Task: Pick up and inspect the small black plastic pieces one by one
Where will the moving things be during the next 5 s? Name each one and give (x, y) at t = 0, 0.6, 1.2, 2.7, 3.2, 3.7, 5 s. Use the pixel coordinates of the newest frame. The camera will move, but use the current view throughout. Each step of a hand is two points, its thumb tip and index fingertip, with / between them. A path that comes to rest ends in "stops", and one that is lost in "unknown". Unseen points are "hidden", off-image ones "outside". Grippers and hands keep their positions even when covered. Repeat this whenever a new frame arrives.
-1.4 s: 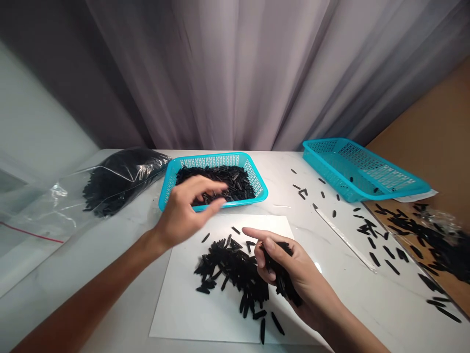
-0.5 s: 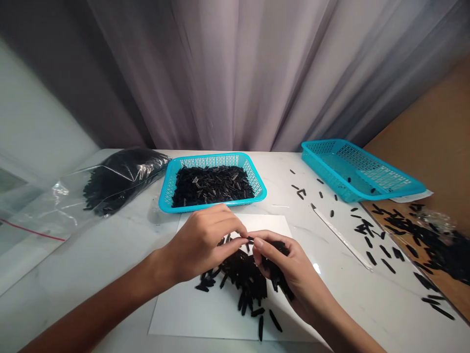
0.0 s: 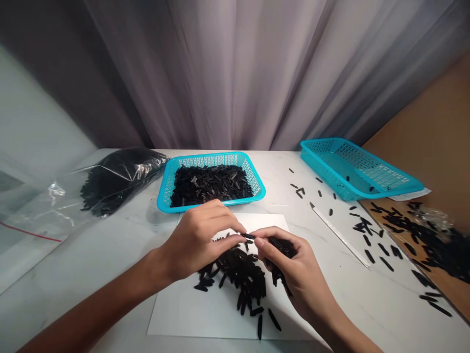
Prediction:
handful of black plastic pieces: (279, 259) (281, 260) (281, 262) (278, 264) (282, 263) (292, 259) (265, 274)
small black plastic piece: (248, 236) (251, 236) (252, 237) (250, 243) (254, 241) (257, 241) hidden
left hand: (245, 237)/(247, 234) (246, 238)/(247, 235) (250, 242)/(249, 242) (248, 242)/(246, 249) (250, 241)/(251, 246) (253, 245)/(254, 246) (250, 249)/(249, 254)
right hand: (256, 236)/(251, 238) (257, 235)/(254, 240) (260, 232)/(260, 251) (254, 236)/(254, 256) (261, 235)/(262, 258) (263, 239)/(266, 257) (248, 243)/(233, 239)

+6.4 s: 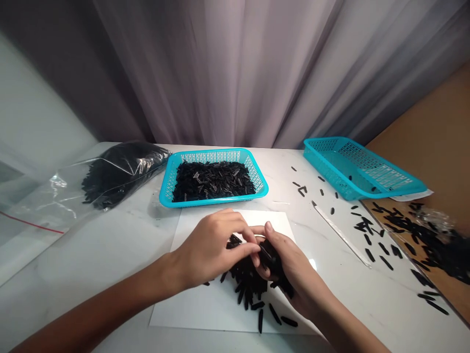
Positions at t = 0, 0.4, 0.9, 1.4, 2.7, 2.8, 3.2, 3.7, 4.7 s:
handful of black plastic pieces: (273, 265) (278, 259) (286, 258) (287, 259) hidden hidden hidden hidden hidden
pile of black plastic pieces: (245, 276) (245, 276) (245, 276) (245, 276) (250, 279) (250, 282) (251, 279) (233, 271) (222, 267)
left hand: (257, 245)/(256, 247) (250, 232)/(249, 234) (252, 233)/(253, 232) (251, 229)/(251, 229) (247, 317)/(239, 232) (257, 320)/(245, 229) (266, 287)/(252, 226) (237, 292)/(233, 218) (200, 223)/(207, 200)
right hand: (260, 222)/(249, 246) (256, 229)/(257, 247) (263, 232)/(261, 250) (265, 233)/(257, 241) (254, 238)/(237, 228) (252, 245)/(237, 227) (256, 333)/(253, 237) (230, 276)/(229, 228) (218, 266)/(211, 242)

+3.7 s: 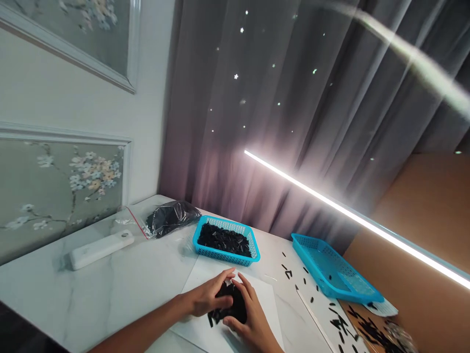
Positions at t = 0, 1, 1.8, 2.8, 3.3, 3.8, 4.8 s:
left hand: (233, 303)/(235, 268) (218, 258)/(220, 251) (228, 273)/(231, 266) (237, 259)/(237, 258) (233, 246)/(238, 234) (238, 258)/(239, 258) (241, 272)/(244, 270)
right hand: (224, 319)/(230, 279) (218, 303)/(217, 281) (240, 261)/(235, 271) (243, 254)/(242, 269) stops

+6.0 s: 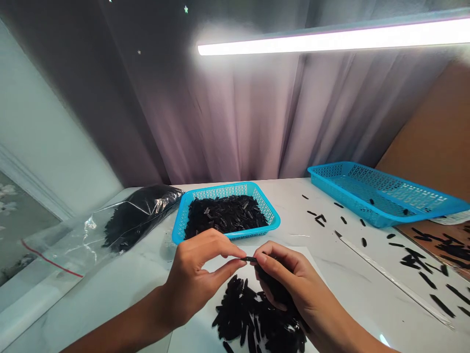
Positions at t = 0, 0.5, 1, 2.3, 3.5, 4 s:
handful of black plastic pieces: (278, 288) (277, 286) (275, 286) (279, 284) (356, 208) (286, 284)
left hand: (244, 261)/(246, 258) (246, 262)/(250, 259) (246, 252)/(250, 247) (246, 255)/(247, 252) (248, 265)/(245, 267) (256, 276)/(262, 261)
right hand: (254, 248)/(259, 275) (257, 245)/(260, 274) (253, 246)/(255, 267) (255, 247)/(260, 267) (343, 187)/(347, 188) (257, 245)/(258, 269)

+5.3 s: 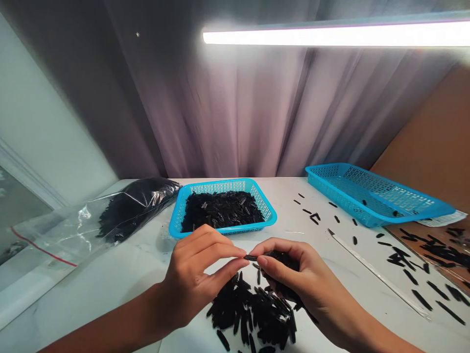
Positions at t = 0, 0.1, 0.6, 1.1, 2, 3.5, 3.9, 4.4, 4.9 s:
handful of black plastic pieces: (283, 275) (283, 275) (286, 276) (279, 286) (283, 280) (285, 272) (284, 279) (281, 282) (282, 286)
small black plastic piece: hidden hidden hidden hidden (250, 252) (251, 263) (249, 260) hidden hidden
left hand: (245, 259)/(248, 258) (245, 259)/(246, 258) (232, 234)/(232, 234) (258, 279)/(256, 263) (241, 254)/(244, 252) (246, 261)/(245, 259) (247, 265)/(247, 256) (249, 263)/(247, 247) (247, 269)/(252, 276)
right hand: (255, 256)/(250, 267) (256, 256)/(251, 266) (256, 244)/(252, 257) (251, 251)/(251, 276) (254, 246)/(245, 255) (253, 260)/(249, 268) (252, 264)/(249, 273) (253, 245)/(251, 264) (254, 245)/(247, 261)

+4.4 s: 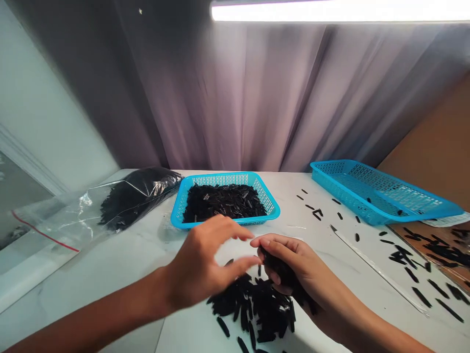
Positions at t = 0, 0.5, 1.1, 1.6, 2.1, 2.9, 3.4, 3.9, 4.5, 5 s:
handful of black plastic pieces: (285, 276) (286, 279) (286, 278) (286, 273) (287, 274) (286, 279) (284, 286) (279, 273) (283, 277) (284, 269)
small black plastic piece: hidden (259, 259) (252, 249) (254, 251) (253, 253) hidden hidden hidden hidden hidden
left hand: (253, 256)/(251, 240) (251, 261)/(256, 268) (248, 250)/(246, 246) (248, 254)/(245, 251) (250, 257)/(244, 250) (237, 231)/(238, 218) (251, 260)/(257, 260) (253, 258)/(251, 259) (254, 258)/(248, 254) (255, 251)/(249, 253)
right hand: (258, 238)/(255, 256) (258, 238)/(250, 254) (257, 240)/(256, 260) (259, 250)/(253, 258) (259, 251)/(254, 261) (258, 239)/(254, 251) (253, 246)/(254, 262) (251, 253)/(253, 256) (255, 244)/(258, 262) (256, 246)/(255, 255)

